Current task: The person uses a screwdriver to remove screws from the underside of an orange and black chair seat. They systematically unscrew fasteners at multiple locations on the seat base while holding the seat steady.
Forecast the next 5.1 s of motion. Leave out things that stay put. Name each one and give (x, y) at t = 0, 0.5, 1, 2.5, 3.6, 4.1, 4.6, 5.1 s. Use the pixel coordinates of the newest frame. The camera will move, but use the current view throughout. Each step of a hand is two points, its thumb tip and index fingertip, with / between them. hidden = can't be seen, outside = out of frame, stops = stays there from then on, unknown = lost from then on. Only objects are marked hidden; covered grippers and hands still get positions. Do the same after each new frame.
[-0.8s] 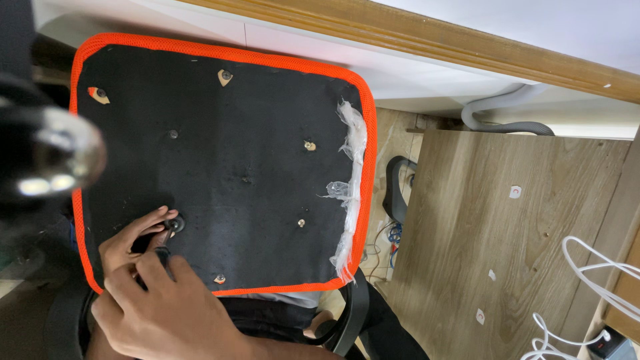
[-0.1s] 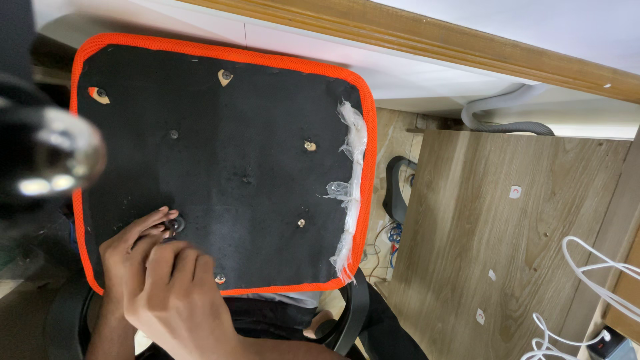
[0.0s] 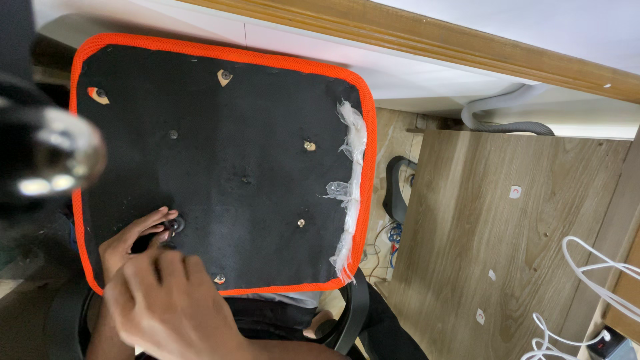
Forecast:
right hand: (133, 278)/(145, 267) (110, 300)/(128, 292) (119, 281)/(133, 278) (139, 297)/(146, 285) (116, 300)/(138, 300) (125, 297)/(142, 297) (116, 291)/(129, 287) (123, 282)/(133, 283)

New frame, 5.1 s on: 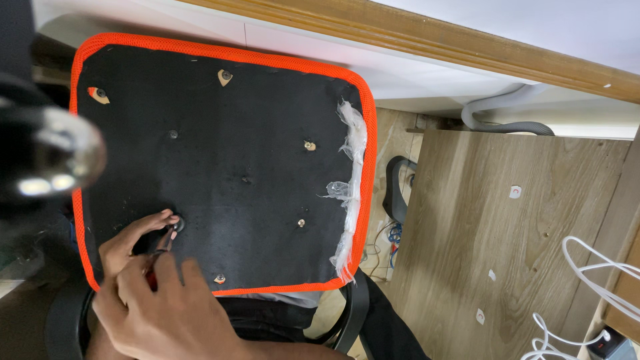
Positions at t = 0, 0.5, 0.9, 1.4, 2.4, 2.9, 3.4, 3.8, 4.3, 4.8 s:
left hand: (168, 240)/(163, 211) (167, 235)/(165, 211) (170, 235)/(162, 212) (176, 234)/(165, 209) (173, 236)/(166, 210) (173, 234)/(165, 210) (172, 234)/(164, 209) (172, 235)/(163, 209) (172, 225)/(170, 201) (146, 243)/(159, 230)
right hand: (122, 282)/(132, 283) (118, 282)/(128, 277) (139, 286)/(150, 277) (109, 311)/(130, 303) (114, 294)/(134, 295) (115, 306)/(135, 304) (117, 298)/(131, 298) (137, 283)/(151, 274) (137, 279)/(143, 270) (134, 293)/(140, 283)

